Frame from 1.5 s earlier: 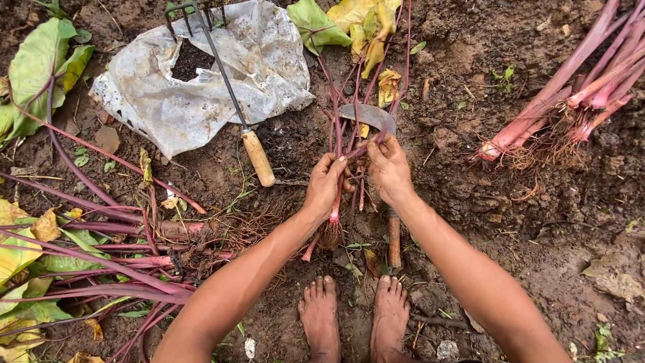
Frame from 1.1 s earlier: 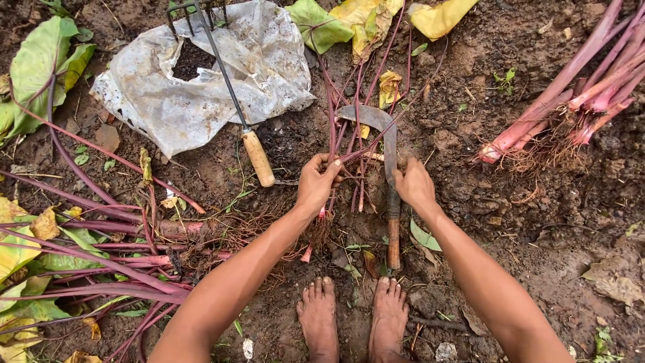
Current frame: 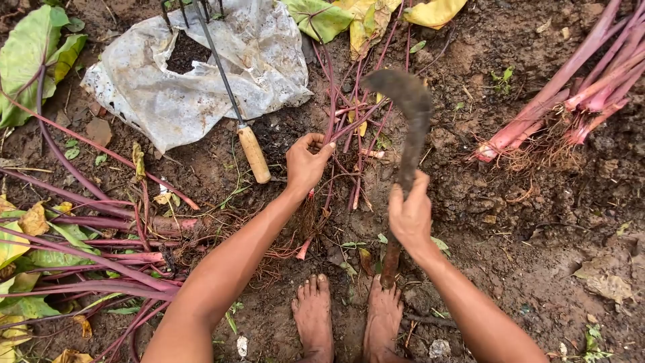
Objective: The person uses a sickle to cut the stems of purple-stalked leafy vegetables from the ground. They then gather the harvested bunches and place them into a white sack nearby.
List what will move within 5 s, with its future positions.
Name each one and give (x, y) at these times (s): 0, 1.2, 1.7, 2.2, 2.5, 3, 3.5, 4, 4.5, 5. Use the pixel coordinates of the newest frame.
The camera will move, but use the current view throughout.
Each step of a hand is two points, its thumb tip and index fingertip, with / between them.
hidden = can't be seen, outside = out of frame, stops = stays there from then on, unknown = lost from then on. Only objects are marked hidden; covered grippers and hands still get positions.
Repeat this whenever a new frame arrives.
curved sickle with wooden handle: (408, 166) (363, 160) (361, 160) (357, 161) (361, 166) (347, 195) stops
slender taro plant with green leaf: (331, 121) (338, 107) (339, 103) (328, 93) (323, 87) (349, 120) (340, 128) (594, 31) outside outside
left hand: (330, 144)/(326, 143) (348, 131)/(348, 134) (345, 134)/(348, 136) (338, 115)/(341, 115) (333, 102)/(334, 96) (341, 147)/(343, 128) (360, 155)/(352, 131) (553, 94)/(601, 15) (634, 117)/(643, 87) (642, 107)/outside
right hand: (400, 188)/(404, 176) (365, 169)/(364, 158) (367, 169)/(363, 157) (362, 167)/(358, 160) (366, 169)/(367, 155) (352, 143)/(351, 138) (376, 170)/(375, 153) (478, 157)/(492, 130) (604, 120)/(592, 117) (618, 114)/outside

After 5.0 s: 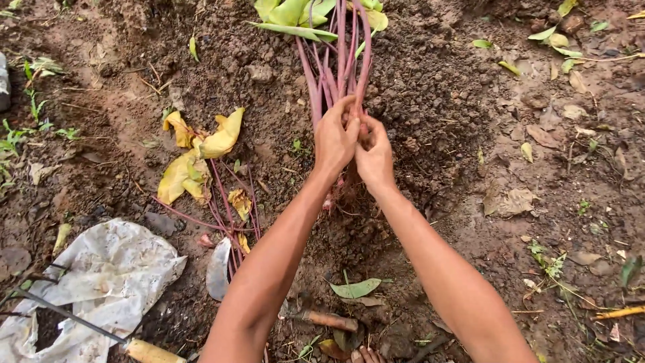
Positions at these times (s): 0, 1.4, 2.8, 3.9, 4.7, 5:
slender taro plant with green leaf: (364, 76) (363, 111) stops
bunch of cut purple stalks with yellow leaves: (220, 192) (220, 192) (220, 192) (200, 249) (185, 283) (168, 259)
left hand: (358, 125)/(355, 104) (235, 301)/(224, 298) (234, 251)/(214, 242) (216, 260)/(219, 263) (142, 281)/(141, 270) (109, 258)/(102, 253)
right hand: (349, 140)/(357, 120) (250, 259)/(255, 245) (254, 235)/(249, 216) (242, 237)/(230, 228) (178, 272)/(177, 263) (168, 305)/(168, 255)

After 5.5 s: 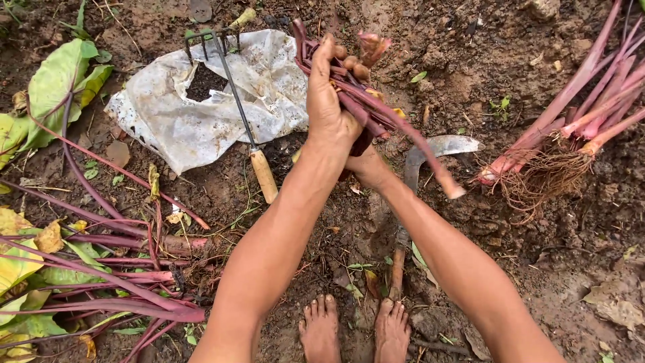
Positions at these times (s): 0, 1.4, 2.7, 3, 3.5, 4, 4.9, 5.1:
bunch of cut purple stalks with yellow leaves: (358, 101) (230, 197) outside outside outside outside hidden hidden
thick purple taro plant with yellow leaves: hidden (111, 287) (111, 287) (111, 287) (121, 276) (129, 144) (358, 141) (350, 145)
small taro plant with wilted leaves: hidden hidden hidden hidden hidden hidden (167, 217) (170, 127)
small green weed sprig: hidden hidden hidden (242, 283) (242, 283) (273, 202) (365, 214) (354, 222)
left hand: (328, 44)/(334, 52) (257, 218)/(231, 184) outside outside (122, 306)/(122, 300) (166, 190)/(164, 172) (123, 59)/(132, 54) outside
right hand: (329, 161)/(330, 143) (251, 190)/(242, 154) outside (104, 336)/(85, 341) (150, 306)/(153, 289) (191, 188)/(175, 167) (384, 181)/(385, 171) (374, 190)/(375, 180)

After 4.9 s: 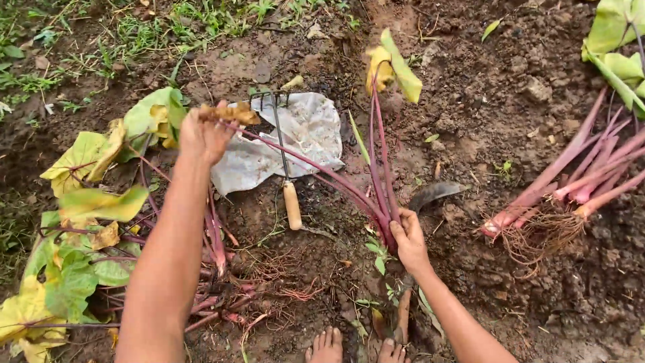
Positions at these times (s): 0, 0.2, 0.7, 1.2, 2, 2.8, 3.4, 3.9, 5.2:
thick purple taro plant with yellow leaves: (375, 187) (367, 190) (390, 177) (406, 178) (352, 184) (467, 122) (389, 128) (366, 177) (367, 152)
small taro plant with wilted leaves: (215, 227) (233, 159) (246, 120) (168, 101) (211, 159) (127, 206) (144, 211) stops
thin red outer stalk: hidden hidden (342, 162) (374, 175) hidden (422, 142) (378, 167) (351, 183) (351, 161)
small green weed sprig: (377, 256) (366, 262) (381, 249) (395, 243) (377, 260) (429, 198) (372, 209) hidden (428, 195)
left hand: (209, 109)/(215, 106) (229, 36)/(235, 53) (247, 144)/(239, 137) (166, 141)/(156, 137) (203, 193)/(198, 182) (183, 234)/(152, 228) (382, 181)/(377, 174) (372, 222)/(366, 212) (369, 199)/(368, 181)
right hand: (394, 222)/(396, 214) (385, 229)/(386, 220) (399, 215)/(402, 208) (420, 213)/(423, 206) (383, 218)/(381, 208) (467, 160)/(466, 151) (392, 167)/(395, 162) (368, 226)/(377, 214) (417, 220)/(415, 212)

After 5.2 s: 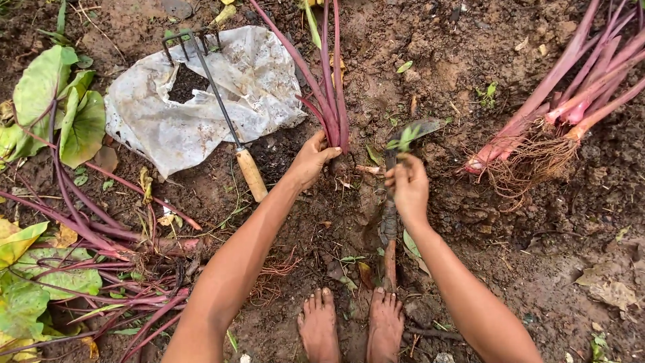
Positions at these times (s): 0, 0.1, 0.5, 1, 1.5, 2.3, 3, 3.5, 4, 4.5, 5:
thick purple taro plant with yellow leaves: (331, 96) (331, 96) (327, 103) (303, 100) (317, 98) (317, 99) (315, 100) (311, 95) (313, 109) (312, 114) (304, 108)
thin red outer stalk: (312, 111) (313, 108) hidden hidden hidden hidden hidden (288, 92) (297, 95) (306, 97) (315, 99)
small green weed sprig: (405, 139) (358, 178) (337, 199) stops
left hand: (340, 154)/(335, 132) (342, 157)/(339, 133) (333, 166)/(343, 140) (314, 163)/(327, 137) (337, 159)/(334, 149) (345, 146)/(338, 145) (338, 138)/(331, 134) (335, 139)/(331, 135) (324, 147)/(330, 132) (341, 157)/(335, 149) (314, 152)/(311, 132)
right hand: (396, 171)/(393, 162) (374, 186)/(370, 178) (352, 170)/(350, 164) (362, 190)/(361, 188) (347, 171)/(349, 157) (346, 176)/(347, 175) (356, 172)/(357, 168) (365, 177)/(362, 180) (362, 170)/(360, 158) (363, 191)/(360, 188) (370, 185)/(362, 169)

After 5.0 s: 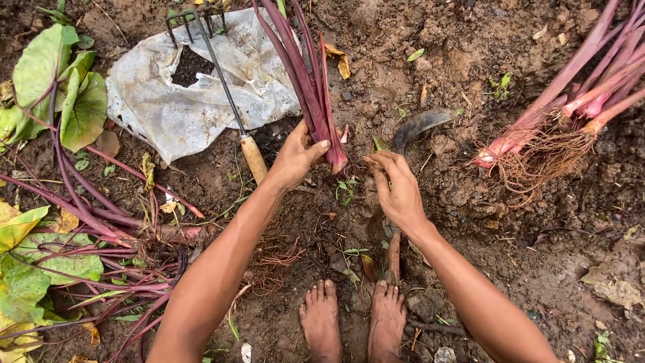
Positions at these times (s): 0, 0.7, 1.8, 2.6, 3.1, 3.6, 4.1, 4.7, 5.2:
curved sickle with wooden handle: (388, 217) (388, 217) (388, 217) (388, 217) (388, 217) (388, 217) (388, 217) (388, 217) (418, 191)
thick purple taro plant with yellow leaves: (312, 96) (301, 99) (335, 107) (329, 123) (354, 140) (349, 151) (352, 139) (336, 134) (332, 127)
thin red outer stalk: (324, 86) (317, 83) (382, 121) (360, 224) stops
left hand: (322, 141)/(319, 121) (317, 136)/(317, 113) (339, 147)/(341, 138) (331, 172)/(335, 153) (358, 200)/(349, 171) (358, 185)/(352, 166) (354, 181)/(344, 169) (341, 173)/(332, 162) (337, 170)/(328, 158)
right hand: (378, 177)/(371, 160) (348, 222)/(344, 221) (374, 161)/(370, 163) (360, 175)/(357, 168) (358, 173)/(362, 164) (350, 172)/(354, 162) (356, 152)/(363, 149) (386, 207)/(406, 185) (415, 172)/(416, 167)

